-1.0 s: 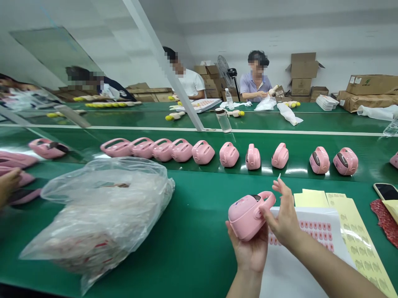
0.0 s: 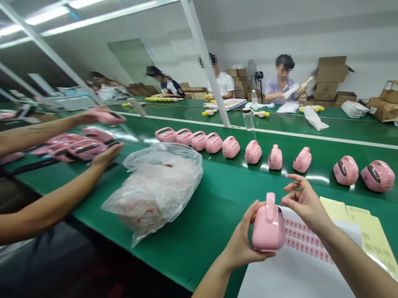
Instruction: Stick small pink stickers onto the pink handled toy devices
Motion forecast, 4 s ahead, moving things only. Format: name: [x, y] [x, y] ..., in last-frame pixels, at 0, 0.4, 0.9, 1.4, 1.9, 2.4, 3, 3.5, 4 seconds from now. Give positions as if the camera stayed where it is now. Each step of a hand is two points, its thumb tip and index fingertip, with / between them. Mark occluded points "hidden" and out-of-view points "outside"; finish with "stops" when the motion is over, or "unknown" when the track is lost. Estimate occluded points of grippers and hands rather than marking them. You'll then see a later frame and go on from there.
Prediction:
pink handled toy device: [269, 226] [286, 231] [290, 232] [321, 239] outside outside outside stops
white sheet of pink stickers: [298, 265] [298, 265] [298, 265] [298, 265] [298, 265] [298, 265] [314, 250] [317, 257] [327, 267]
left hand: [269, 254]/[255, 202] [276, 259]/[272, 208] [277, 258]/[274, 210] [302, 270]/[296, 214] [304, 237]/[309, 216] [288, 220]/[291, 207] [304, 202]/[299, 206] [289, 216]/[280, 206] [306, 237]/[307, 236]
right hand: [282, 200]/[286, 179] [286, 219]/[284, 189] [296, 229]/[296, 208] [317, 216]/[312, 199] outside unknown

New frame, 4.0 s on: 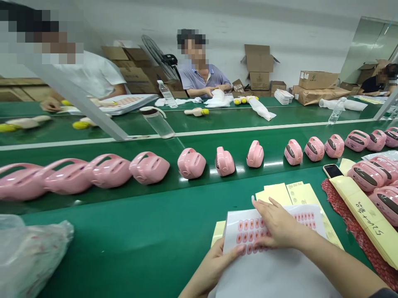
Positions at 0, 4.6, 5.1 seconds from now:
white sheet of pink stickers: [274, 257] [243, 267] [244, 267]
right hand: [252, 249]/[248, 204] [312, 214]/[326, 170] [253, 230]/[256, 201]

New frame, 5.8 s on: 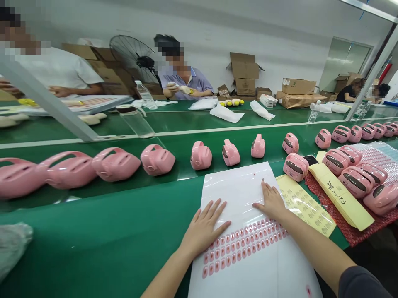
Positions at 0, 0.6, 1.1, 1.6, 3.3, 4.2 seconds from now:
white sheet of pink stickers: [248, 236] [248, 236] [249, 241] [246, 238] [248, 246] [251, 246]
left hand: [228, 219]/[226, 202] [219, 220]/[221, 211] [265, 284]/[268, 252] outside/[258, 256] unknown
right hand: [253, 203]/[262, 182] [294, 165]/[298, 151] [297, 178]/[300, 161] [299, 265]/[285, 239] [291, 279]/[285, 243] outside/[263, 266]

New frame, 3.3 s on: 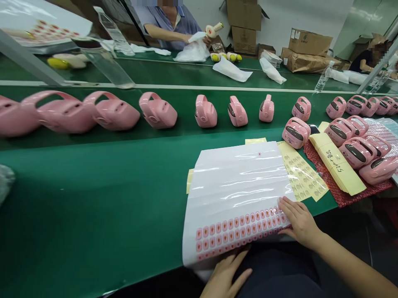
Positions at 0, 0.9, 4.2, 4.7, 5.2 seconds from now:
white sheet of pink stickers: [239, 203] [241, 203] [250, 200] stops
pink handled toy device: [302, 108] [302, 108] [196, 142] [143, 166] [55, 206]
pink handled toy device: [266, 109] [266, 109] [266, 109] [278, 110] [265, 116]
right hand: [276, 230]/[274, 203] [259, 243]/[251, 219] [216, 129]/[205, 100] [281, 104]/[291, 98] [277, 112]/[274, 103]

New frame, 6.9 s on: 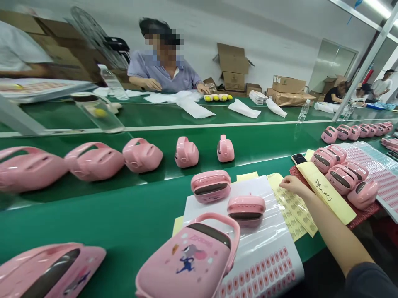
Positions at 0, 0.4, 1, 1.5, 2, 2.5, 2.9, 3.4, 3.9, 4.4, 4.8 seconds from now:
pink handled toy device: hidden [187, 273] [215, 259] [210, 267] [184, 278] [185, 277] [211, 279] [211, 280] [219, 276] [184, 294] [224, 293]
right hand: [278, 182]/[280, 184] [277, 184]/[277, 183] [222, 283]/[237, 264] [206, 284]/[219, 276] [297, 264]/[288, 247] [302, 279]/[297, 268] [239, 293]/[258, 245] [239, 283]/[251, 259] [234, 276]/[256, 222] [298, 281]/[289, 271] [289, 269]/[292, 234]

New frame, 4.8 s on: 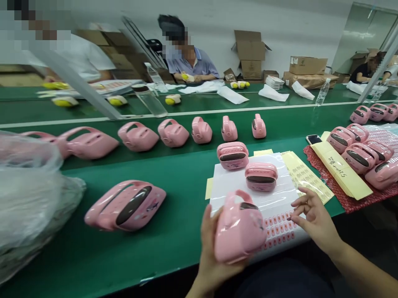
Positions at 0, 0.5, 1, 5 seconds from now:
pink handled toy device: [239, 229] [258, 242] [257, 243] [280, 134]
left hand: [246, 258]/[208, 212] [256, 268]/[251, 220] [258, 270]/[247, 220] unknown
right hand: [291, 217]/[296, 193] [265, 233]/[253, 196] [268, 243]/[261, 229] [283, 112]/[287, 98]

